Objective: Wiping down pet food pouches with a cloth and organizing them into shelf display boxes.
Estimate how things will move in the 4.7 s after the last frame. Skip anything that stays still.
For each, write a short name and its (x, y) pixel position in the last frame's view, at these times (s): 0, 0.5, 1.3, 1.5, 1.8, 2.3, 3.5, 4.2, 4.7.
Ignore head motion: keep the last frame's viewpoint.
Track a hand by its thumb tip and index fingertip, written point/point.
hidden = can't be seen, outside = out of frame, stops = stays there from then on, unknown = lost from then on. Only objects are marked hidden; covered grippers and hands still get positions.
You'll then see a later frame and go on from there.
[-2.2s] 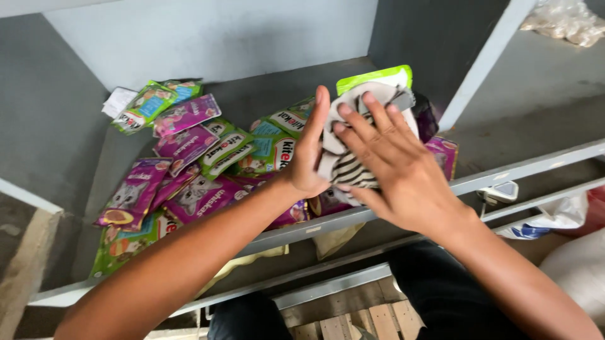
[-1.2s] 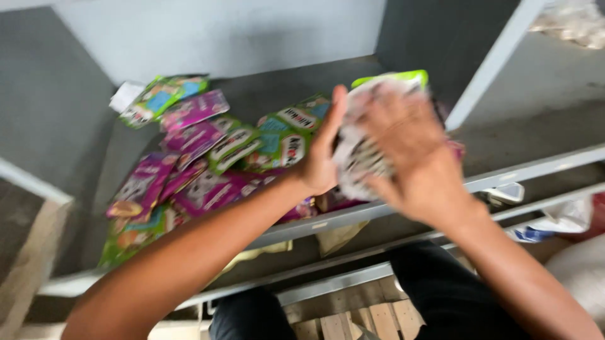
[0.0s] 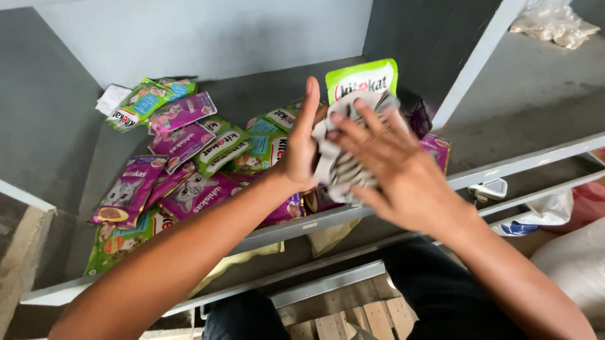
striped grey and white cloth: (354, 149) (376, 135) (346, 157) (364, 136) (367, 137) (344, 160) (346, 153) (344, 158) (377, 134)
green Kitekat Junior pouch: (365, 106) (358, 101) (355, 102) (351, 100) (346, 98) (350, 96) (321, 85) (323, 87) (323, 92)
left hand: (307, 86)/(368, 103) (329, 92)/(363, 92) (328, 96)/(358, 102) (327, 94)/(352, 92) (318, 90)/(349, 83) (327, 95)/(352, 109) (288, 75)/(339, 58) (283, 75)/(340, 60) (288, 76)/(341, 58)
right hand: (342, 185)/(337, 134) (357, 165)/(373, 102) (344, 198)/(332, 149) (362, 171)/(360, 110) (359, 163)/(359, 107) (344, 202)/(322, 154) (365, 187)/(341, 132) (363, 195)/(335, 145) (390, 157)/(378, 110)

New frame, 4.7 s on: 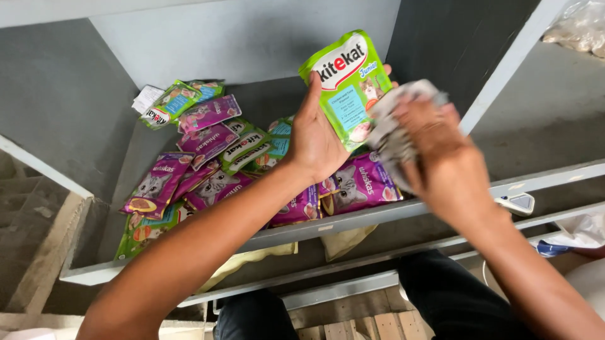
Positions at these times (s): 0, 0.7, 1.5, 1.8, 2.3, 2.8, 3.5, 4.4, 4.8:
striped grey and white cloth: (402, 132) (380, 147) (404, 125) (384, 138) (441, 127) (471, 119) (389, 135) (403, 130) (384, 154)
green Kitekat Junior pouch: (350, 90) (397, 104) (383, 122) (381, 105) (388, 99) (386, 107) hidden (383, 118) (396, 103)
left hand: (317, 73)/(369, 57) (346, 92)/(408, 98) (358, 94)/(410, 81) (337, 86)/(392, 99) (372, 99)/(378, 80) (367, 91)/(395, 85) (343, 90)/(406, 98) (351, 89)/(419, 101) (350, 84)/(409, 105)
right hand: (414, 157)/(405, 109) (362, 187)/(369, 128) (392, 148)/(405, 88) (373, 158)/(382, 97) (424, 121)/(427, 116) (466, 124)/(501, 76) (376, 174)/(381, 104) (387, 161)/(400, 91) (383, 186)/(373, 124)

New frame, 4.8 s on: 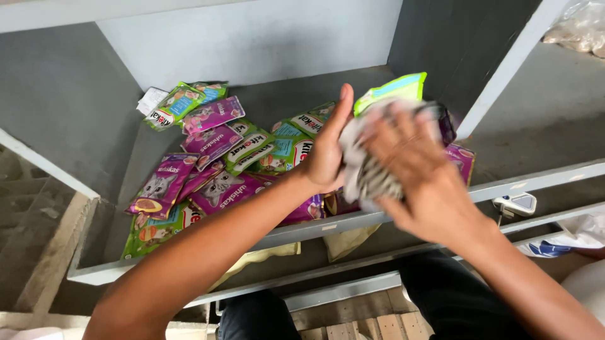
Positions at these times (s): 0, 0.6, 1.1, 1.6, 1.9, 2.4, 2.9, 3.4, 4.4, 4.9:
striped grey and white cloth: (380, 159) (391, 145) (392, 148) (372, 165) (372, 166) (400, 142) (394, 135) (389, 136) (389, 148) (382, 148)
green Kitekat Junior pouch: (391, 109) (382, 106) (374, 105) (372, 104) (362, 95) (352, 94) (377, 111) (377, 103) outside outside
left hand: (346, 91)/(404, 111) (356, 96)/(393, 102) (351, 93)/(385, 87) (344, 92)/(374, 105) (325, 82)/(367, 86) (316, 72)/(369, 64) (318, 85)/(398, 68) (336, 86)/(397, 62) outside unknown
right hand: (380, 190)/(369, 129) (392, 181)/(387, 114) (396, 175)/(388, 115) (375, 206)/(355, 151) (370, 207)/(357, 160) (405, 173)/(393, 117) (392, 164)/(387, 108) (355, 177)/(394, 87) (395, 149)/(394, 152) (385, 137)/(382, 151)

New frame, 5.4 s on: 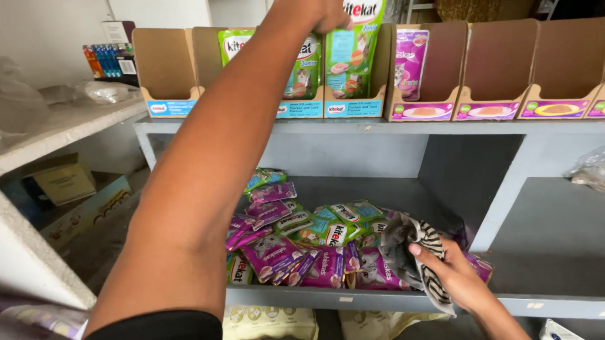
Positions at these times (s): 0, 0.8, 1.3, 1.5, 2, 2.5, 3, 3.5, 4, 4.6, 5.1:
striped grey and white cloth: (416, 255) (412, 261) stops
green Kitekat Junior pouch: (353, 45) (354, 67) (346, 64) (346, 63) (345, 64) (346, 67) (349, 65) (347, 65) (350, 62) (345, 66) (345, 66)
left hand: (348, 26)/(339, 22) (340, 64)/(341, 36) (352, 89)/(355, 90) (344, 93)/(341, 101) (346, 92)/(347, 96) (347, 96)/(348, 101) (347, 98)/(349, 102) (349, 98)/(353, 100) (365, 92)/(363, 92) (384, 107)/(366, 99) (383, 108)/(369, 98)
right hand: (416, 250)/(423, 265) (407, 257)/(411, 264) (408, 258)/(412, 265) (407, 258)/(414, 267) (408, 261)/(412, 268) (408, 263)/(413, 270) (410, 263)/(415, 270) (410, 263)/(416, 270) (413, 259)/(417, 266) stops

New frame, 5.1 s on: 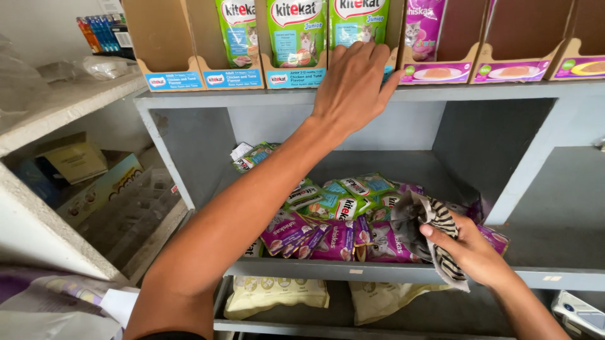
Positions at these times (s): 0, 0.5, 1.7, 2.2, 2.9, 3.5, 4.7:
striped grey and white cloth: (430, 236) (427, 234) (478, 213) (470, 221) (466, 215) (459, 216) (447, 211)
green Kitekat pouch: (365, 186) (365, 186) (365, 186) (365, 186) (365, 186) (372, 203) (420, 155)
left hand: (399, 69)/(384, 59) (368, 68)/(362, 60) (288, 179)/(293, 177) (321, 186)/(324, 195) (354, 177)/(357, 165) (370, 212)/(380, 187) (416, 149)/(428, 158)
right hand: (426, 230)/(429, 238) (426, 230)/(431, 239) (548, 196)/(508, 186) (501, 202)/(456, 189) (482, 199)/(467, 188) (475, 200)/(462, 190) (488, 184)/(473, 172)

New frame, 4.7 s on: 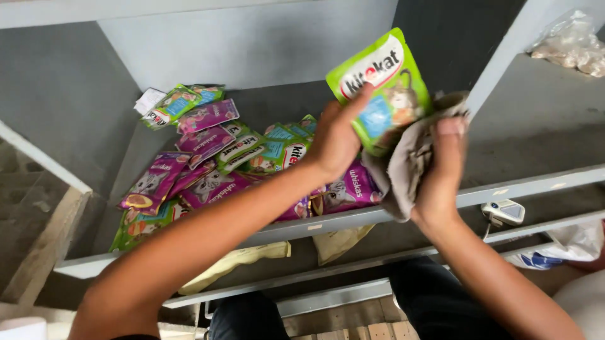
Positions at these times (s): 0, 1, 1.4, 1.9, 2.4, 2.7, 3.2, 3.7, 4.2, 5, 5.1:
striped grey and white cloth: (411, 159) (386, 132) (369, 148) (384, 138) (360, 156) (361, 153) (374, 145) (378, 141) (363, 157) (380, 149) (363, 171)
green Kitekat pouch: (380, 93) (364, 122) (375, 118) (363, 141) (375, 125) (377, 127) (377, 126) (363, 137) (379, 127) (368, 134) (372, 127)
left hand: (373, 83)/(386, 95) (325, 107)/(389, 115) (330, 112)/(381, 116) (340, 119)/(380, 116) (323, 109)/(375, 115) (326, 110)/(378, 111) (331, 109)/(383, 109) (325, 113)/(376, 108) (331, 118)/(367, 109) (328, 112)/(385, 113) (326, 111)/(379, 122)
right hand: (460, 120)/(438, 106) (362, 165)/(374, 114) (351, 184)/(356, 132) (369, 164)/(376, 112) (347, 180)/(348, 130) (349, 184)/(348, 131) (353, 181)/(359, 127) (357, 170)/(365, 118) (350, 186)/(354, 131) (363, 181)/(371, 124) (357, 200)/(355, 145)

